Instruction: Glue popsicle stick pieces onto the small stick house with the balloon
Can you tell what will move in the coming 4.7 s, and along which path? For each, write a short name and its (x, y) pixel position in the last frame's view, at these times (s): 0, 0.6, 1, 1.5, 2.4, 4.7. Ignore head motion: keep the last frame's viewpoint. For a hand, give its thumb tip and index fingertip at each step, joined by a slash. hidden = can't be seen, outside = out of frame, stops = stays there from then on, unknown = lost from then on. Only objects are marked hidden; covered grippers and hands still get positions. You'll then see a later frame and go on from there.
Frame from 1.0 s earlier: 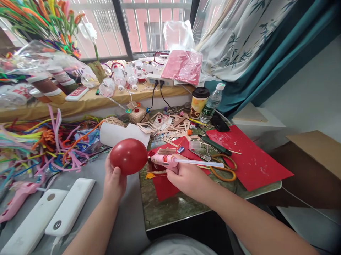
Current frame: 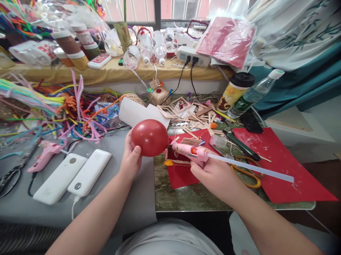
red balloon: (150, 137) (148, 137) (149, 138) (151, 135) (161, 131) (158, 131)
pink glue gun with long glue stick: (192, 152) (190, 153) (191, 156) (200, 159) (224, 174) (309, 172)
left hand: (137, 147)/(136, 129) (137, 148)/(135, 129) (138, 147)/(134, 128) (140, 145)/(137, 126) (158, 138)/(149, 113) (158, 148)/(145, 126)
right hand: (194, 161)/(182, 155) (192, 161)/(181, 153) (194, 164)/(181, 156) (199, 166)/(188, 159) (211, 176)/(210, 179) (306, 187)/(318, 190)

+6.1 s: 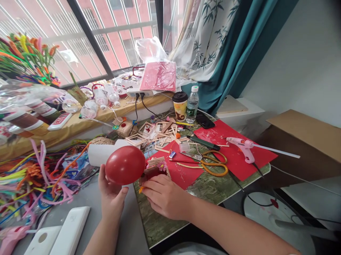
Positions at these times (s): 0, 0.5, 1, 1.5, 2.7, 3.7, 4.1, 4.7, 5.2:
red balloon: (125, 165) (122, 168) (123, 164) (125, 165) (127, 164) (126, 164) (127, 164) (123, 159) (120, 151)
small popsicle stick house: (156, 170) (156, 170) (156, 170) (156, 170) (156, 170) (156, 170) (154, 174) (152, 171) (150, 161)
left hand: (128, 185)/(104, 165) (126, 185)/(106, 168) (125, 179)/(111, 165) (127, 179)/(113, 166) (133, 180)/(112, 162) (130, 180)/(111, 163) (131, 181)/(114, 162) (123, 175)/(112, 159) (119, 163)/(107, 152)
right hand: (148, 200)/(140, 192) (148, 199)/(141, 190) (147, 193)/(141, 182) (147, 192)/(141, 180) (148, 192)/(144, 185) (169, 182)/(173, 158) (166, 185)/(169, 159) (161, 182)/(162, 160) (155, 172)/(159, 152)

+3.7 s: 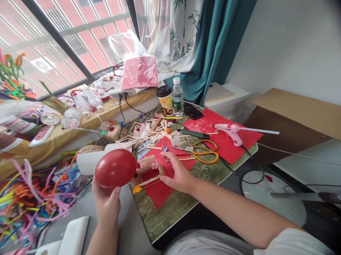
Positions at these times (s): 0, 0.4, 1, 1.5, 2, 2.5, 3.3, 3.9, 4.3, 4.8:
red balloon: (116, 169) (115, 169) (110, 164) (107, 157) (108, 159) (109, 164) (111, 166) (108, 162) stops
small popsicle stick house: (147, 173) (148, 173) (144, 170) (140, 162) (139, 166) (145, 167) (147, 168) (142, 167) stops
left hand: (121, 184)/(100, 171) (121, 184)/(102, 169) (111, 180)/(98, 167) (107, 169)/(93, 160) (107, 174)/(93, 164) (114, 182)/(95, 166) (120, 186)/(96, 166) (117, 181)/(97, 165) (118, 177)/(99, 164) (119, 176)/(102, 163)
right hand: (161, 178)/(162, 155) (158, 182)/(159, 157) (152, 180)/(151, 159) (144, 172)/(147, 151) (142, 176)/(146, 158) (146, 176)/(150, 159) (147, 176)/(149, 160) (149, 176)/(145, 159) stops

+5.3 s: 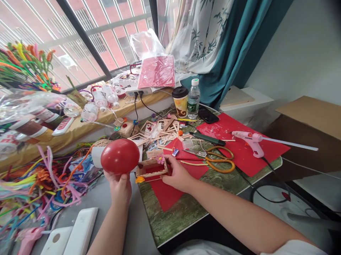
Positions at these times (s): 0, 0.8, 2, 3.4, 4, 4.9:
red balloon: (120, 157) (127, 155) (130, 157) (130, 160) stops
left hand: (126, 173)/(110, 160) (137, 170)/(118, 157) (137, 173)/(116, 158) (137, 176)/(116, 162) stops
right hand: (162, 177)/(159, 160) (160, 179)/(158, 161) (158, 177)/(162, 156) (164, 156)/(162, 151) (152, 173)/(154, 159) (159, 160)/(157, 160)

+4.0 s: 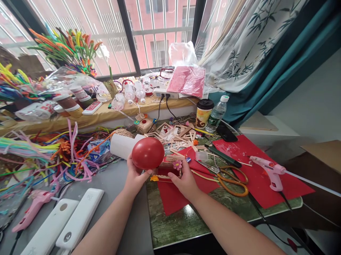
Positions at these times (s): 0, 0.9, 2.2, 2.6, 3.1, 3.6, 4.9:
small popsicle stick house: (167, 170) (168, 171) (172, 170) stops
left hand: (151, 169)/(136, 151) (152, 171)/(137, 152) (152, 169)/(136, 151) (154, 169)/(139, 150) (150, 171)/(139, 149) (136, 162)/(128, 149) (148, 166)/(138, 150)
right hand: (169, 173)/(172, 160) (177, 163)/(173, 162) (180, 159)/(174, 160) (183, 159)/(177, 162) (181, 160)/(179, 164) (182, 161)/(179, 162) (178, 163)/(176, 163)

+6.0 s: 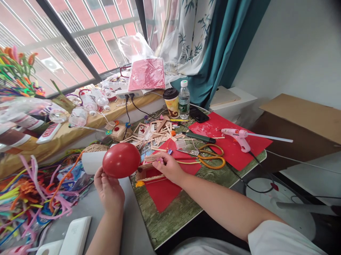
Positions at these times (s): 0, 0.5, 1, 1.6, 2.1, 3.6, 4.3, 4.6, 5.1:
red balloon: (121, 160) (120, 162) (121, 161) (127, 161) (120, 162) (122, 101) (8, 111) outside (6, 120)
small popsicle stick house: (151, 170) (151, 170) (152, 170) (151, 170) (151, 170) (143, 132) (62, 142) (9, 132) (53, 128)
left hand: (104, 175)/(103, 168) (94, 178)/(95, 169) (117, 178)/(101, 164) (129, 177)/(110, 164) (124, 179)/(97, 164) (117, 181)/(117, 190) (148, 190)/(140, 197) (150, 191)/(145, 196) (147, 190)/(138, 195)
right hand: (151, 163)/(153, 161) (152, 164)/(153, 161) (152, 164)/(155, 163) (151, 165)/(154, 162) (152, 164)/(153, 162) (144, 139)/(151, 131) (63, 148)/(76, 137) (24, 139)/(32, 130) (63, 132)/(66, 125)

